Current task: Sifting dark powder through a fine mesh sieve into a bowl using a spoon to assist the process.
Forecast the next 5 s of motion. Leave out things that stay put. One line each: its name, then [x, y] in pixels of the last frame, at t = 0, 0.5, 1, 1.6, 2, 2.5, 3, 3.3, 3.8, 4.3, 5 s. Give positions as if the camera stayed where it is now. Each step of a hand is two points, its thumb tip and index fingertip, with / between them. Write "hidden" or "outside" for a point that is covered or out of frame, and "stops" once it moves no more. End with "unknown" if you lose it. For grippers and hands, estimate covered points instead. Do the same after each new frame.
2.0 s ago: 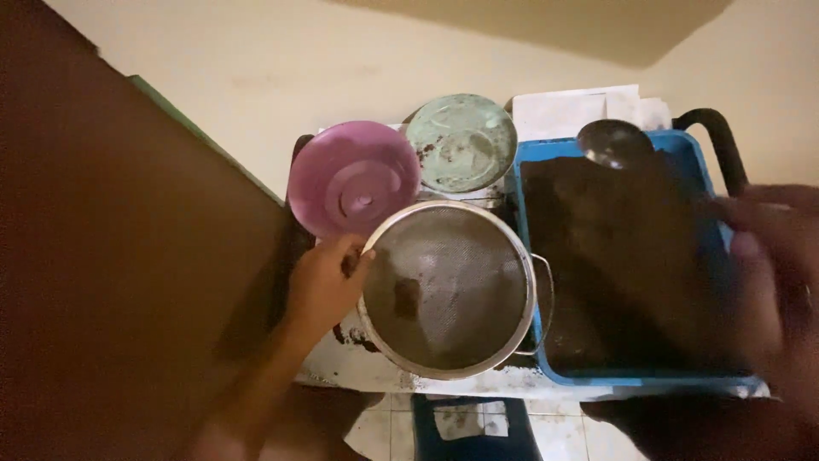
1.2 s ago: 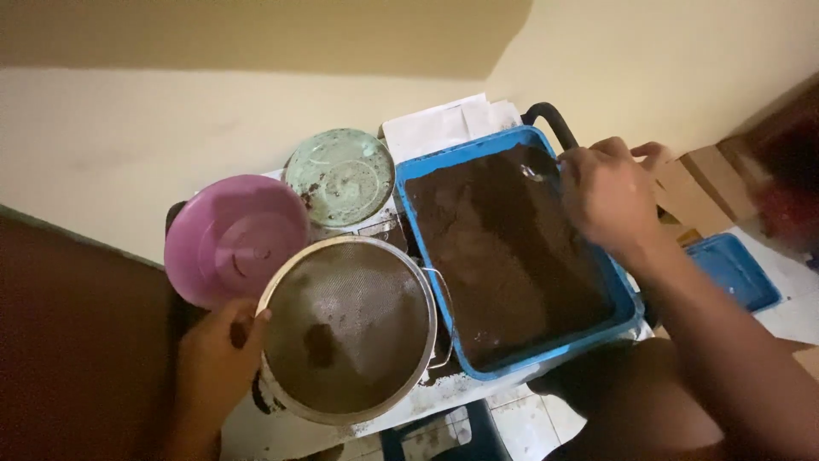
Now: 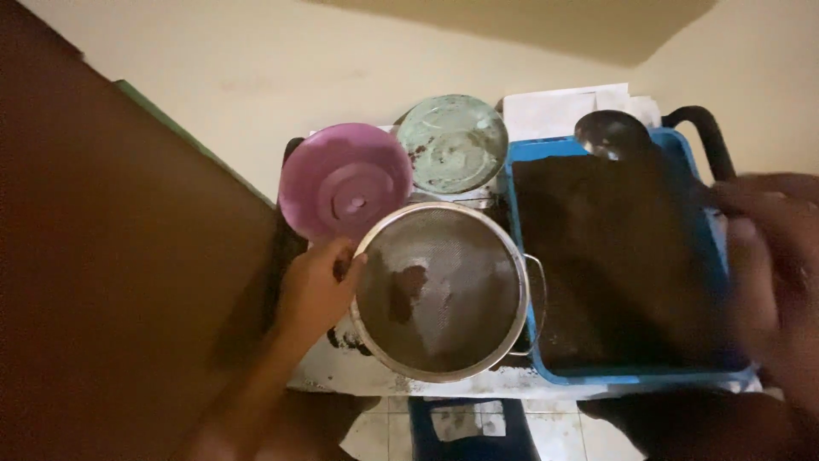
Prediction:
round metal mesh sieve: [439, 291] [426, 292] [424, 291] [436, 294] [430, 292] [422, 293] [425, 291] [430, 291] [438, 292] [422, 292] [427, 293]
metal spoon: [653, 159] [717, 173] [699, 191] [637, 183] [696, 163] [721, 186] [699, 190] [697, 186] [650, 162] [716, 179] [700, 187]
right hand: [750, 225]/[719, 190] [751, 171]/[733, 184] [734, 181]/[722, 192] [734, 229]/[708, 201] [752, 178]/[741, 176] [755, 178]/[744, 202] [738, 180]/[717, 197] [738, 181]/[727, 196] [742, 204]/[711, 191] [752, 174]/[739, 209] [741, 185]/[730, 197]

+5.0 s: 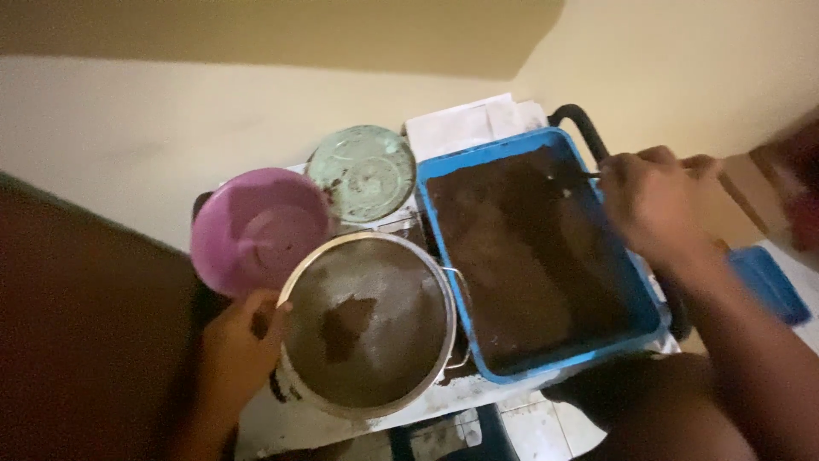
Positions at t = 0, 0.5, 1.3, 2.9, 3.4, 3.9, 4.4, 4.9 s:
metal spoon: [582, 177] [565, 149] [592, 170] hidden [577, 160] [575, 178] [562, 166] [561, 139]
right hand: [610, 170]/[608, 181] [622, 194]/[620, 183] [616, 163]/[608, 179] unknown

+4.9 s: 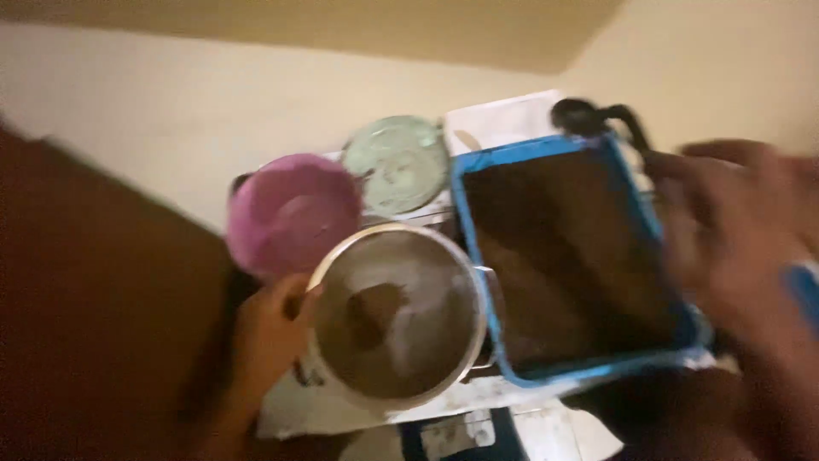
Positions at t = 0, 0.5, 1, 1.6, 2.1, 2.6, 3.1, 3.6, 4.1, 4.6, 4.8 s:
metal spoon: [616, 138] [627, 174] [619, 190] [587, 176] [624, 153] [620, 171] [619, 166] [593, 176] [617, 150] [619, 153] [611, 153]
right hand: [672, 188]/[652, 163] [653, 168]/[647, 187] [645, 169]/[641, 183] [683, 250]/[652, 205] [653, 160]/[641, 160] [641, 165]/[634, 176] [648, 167]/[641, 173] [690, 239]/[652, 199] [655, 161]/[645, 158] [645, 160]/[631, 153] [641, 160]/[625, 157]

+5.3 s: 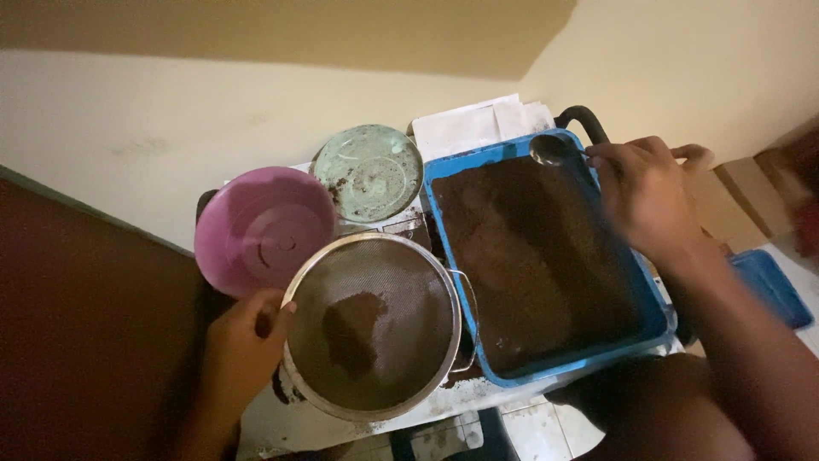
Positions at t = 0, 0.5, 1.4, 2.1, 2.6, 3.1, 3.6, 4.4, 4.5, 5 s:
metal spoon: [573, 152] [589, 139] [569, 170] [534, 147] [558, 143] [565, 154] [558, 160] [559, 151] [562, 152] [566, 169]
right hand: [599, 164]/[588, 154] [606, 148]/[598, 145] [596, 171]/[585, 163] [607, 189]/[577, 175] [594, 163]/[581, 150] [593, 162]/[581, 164] [599, 160]/[585, 159] [589, 157]/[577, 152] [587, 159]/[579, 154] [586, 162]/[578, 162]

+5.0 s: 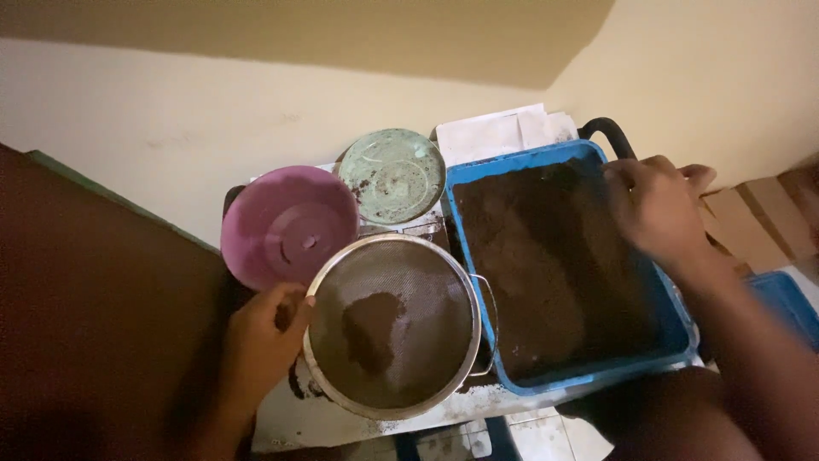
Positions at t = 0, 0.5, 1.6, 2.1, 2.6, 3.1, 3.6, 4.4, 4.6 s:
round metal mesh sieve: [390, 325] [394, 325] [397, 322] [393, 320] [394, 315] [394, 312] stops
metal spoon: [592, 179] [573, 165] [393, 336] [396, 313] [395, 363] [398, 352] [433, 282] [435, 291] [413, 313]
right hand: [614, 174]/[605, 174] [625, 184]/[607, 172] [447, 378]/[420, 354] [455, 364]/[427, 341] [456, 399]/[428, 381] [462, 392]/[428, 370] [505, 339]/[472, 304] [525, 335]/[489, 309] [509, 363]/[467, 341]

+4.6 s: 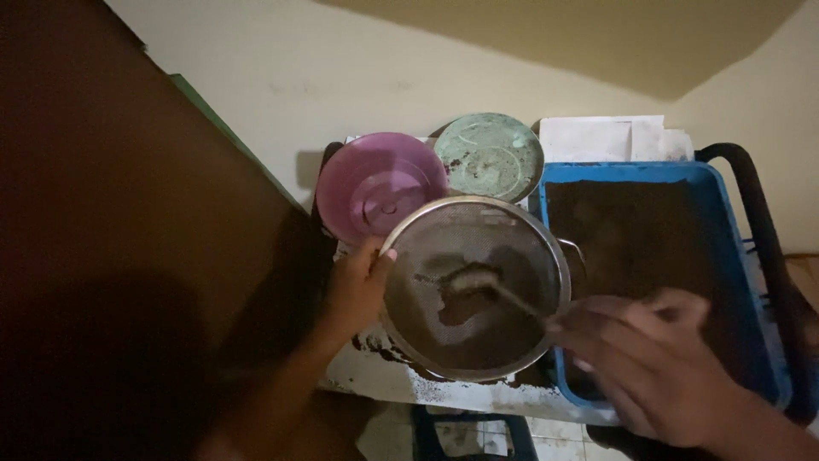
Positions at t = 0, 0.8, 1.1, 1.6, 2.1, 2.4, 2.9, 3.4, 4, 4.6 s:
metal spoon: [505, 295] [709, 164] [668, 220] [623, 233] [610, 241] [605, 228] [599, 258] [527, 293] [561, 277] [527, 252]
right hand: [599, 366]/[560, 334] outside/[791, 199] [735, 261]/[744, 240] [709, 251]/[682, 253] [685, 255]/[662, 246] [686, 250]/[663, 240] [644, 312]/[647, 268] [659, 348]/[623, 326] [665, 333]/[636, 294] [589, 343]/[569, 295]

